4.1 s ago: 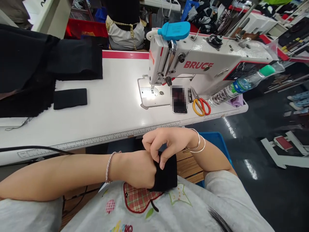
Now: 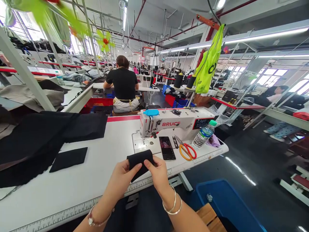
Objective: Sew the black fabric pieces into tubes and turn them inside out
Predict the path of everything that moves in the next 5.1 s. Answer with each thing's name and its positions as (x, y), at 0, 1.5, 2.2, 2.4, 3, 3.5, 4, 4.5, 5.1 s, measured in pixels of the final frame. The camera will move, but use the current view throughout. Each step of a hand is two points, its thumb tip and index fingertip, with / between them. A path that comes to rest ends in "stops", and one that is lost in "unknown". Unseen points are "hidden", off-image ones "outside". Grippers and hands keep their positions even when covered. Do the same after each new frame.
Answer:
small black fabric tube: (141, 162) (139, 158) (136, 165) (136, 165) (136, 161) (133, 163) (127, 161) (126, 159) (129, 157)
left hand: (144, 163)/(144, 162) (139, 161)/(136, 154) (135, 162)/(136, 160) (136, 163)/(137, 159) (138, 164)/(136, 157) (135, 164)/(133, 157) (127, 162)/(124, 156) (128, 165)/(128, 154) (127, 166)/(124, 167)
right hand: (144, 160)/(143, 165) (142, 158)/(141, 157) (140, 161)/(142, 169) (140, 161)/(143, 169) (141, 161)/(145, 168) (140, 161)/(138, 163) (126, 177)/(132, 159) (131, 172)/(136, 155) (135, 163)/(130, 154)

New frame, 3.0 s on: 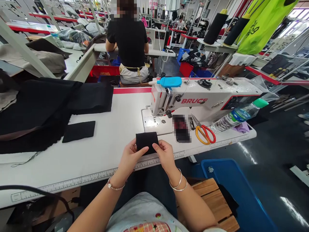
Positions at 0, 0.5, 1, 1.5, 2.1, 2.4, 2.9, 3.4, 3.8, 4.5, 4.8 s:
small black fabric tube: (147, 142) (144, 145) (137, 142) (136, 141) (139, 137) (139, 138) (137, 140) (137, 140) (137, 141) (136, 145) (135, 146)
left hand: (149, 147)/(147, 137) (146, 147)/(143, 138) (137, 144)/(134, 135) (138, 148)/(138, 135) (137, 149)/(134, 150) (137, 150)/(134, 148) (132, 142)/(132, 144) (130, 140)/(130, 142) (126, 145)/(130, 136) (132, 154)/(138, 151) (131, 157)/(138, 151)
right hand: (152, 143)/(156, 150) (152, 144)/(149, 144) (136, 158)/(142, 141) (142, 153)/(147, 137) (146, 143)/(140, 133) (151, 144)/(141, 135) (150, 145)/(138, 138) (149, 144)/(136, 139) (150, 146)/(138, 141) (143, 150)/(139, 148) (143, 151)/(138, 149)

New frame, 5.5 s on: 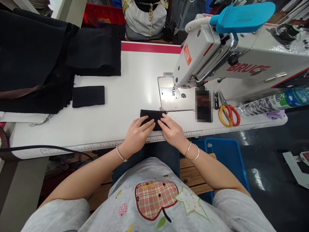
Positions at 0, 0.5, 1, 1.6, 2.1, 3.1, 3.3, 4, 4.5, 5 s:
left hand: (150, 129)/(157, 125) (148, 132)/(156, 125) (150, 137)/(157, 129) (153, 126)/(155, 123) (152, 126)/(153, 113) (150, 128)/(154, 113) (150, 128)/(157, 114) (154, 133)/(162, 126) (158, 132)/(161, 127) (159, 133)/(161, 131)
right hand: (164, 127)/(157, 122) (164, 131)/(158, 123) (159, 132)/(160, 125) (154, 121)/(150, 113) (153, 123)/(152, 112) (152, 128)/(154, 113) (152, 129)/(155, 114) (163, 127)/(161, 116) (186, 88)/(178, 107) (155, 95)/(163, 110)

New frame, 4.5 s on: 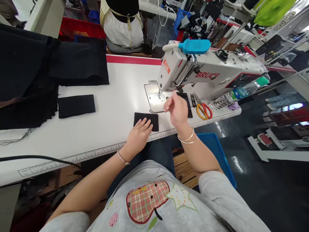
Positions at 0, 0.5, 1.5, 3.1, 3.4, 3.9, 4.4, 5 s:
left hand: (151, 131)/(152, 127) (151, 132)/(153, 130) (151, 132)/(153, 131) (151, 132)/(152, 130) (151, 132)/(152, 131) (150, 127)/(150, 126) (147, 125)/(149, 113) (147, 125)/(147, 115)
right hand: (169, 91)/(165, 106) (145, 98)/(153, 110) (137, 103)/(146, 113) unknown

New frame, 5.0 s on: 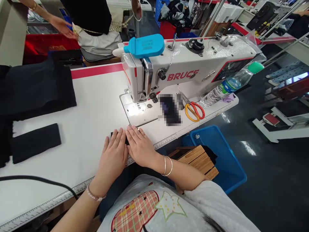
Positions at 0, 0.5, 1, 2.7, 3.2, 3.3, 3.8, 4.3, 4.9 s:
left hand: (126, 146)/(125, 132) (125, 147)/(125, 131) (120, 158)/(118, 139) unknown

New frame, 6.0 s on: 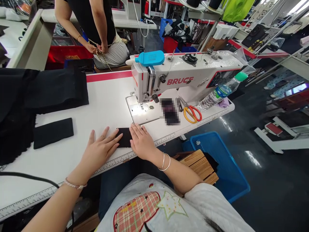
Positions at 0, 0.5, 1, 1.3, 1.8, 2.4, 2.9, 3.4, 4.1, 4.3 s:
left hand: (117, 145)/(122, 135) (116, 149)/(122, 143) (118, 151)/(120, 142) (123, 153)/(125, 141) (125, 154)/(127, 140) (131, 152)/(132, 140) (134, 145)/(136, 142) (137, 140)/(137, 138) (135, 139)/(140, 129) (133, 139)/(140, 129)
right hand: (130, 140)/(130, 128) (130, 140)/(130, 128) (130, 140)/(130, 128) (130, 140)/(130, 128) (130, 140)/(129, 128) (132, 139)/(130, 127) (141, 140)/(137, 133) (140, 142)/(139, 134) (140, 141)/(139, 131) (141, 144)/(140, 134)

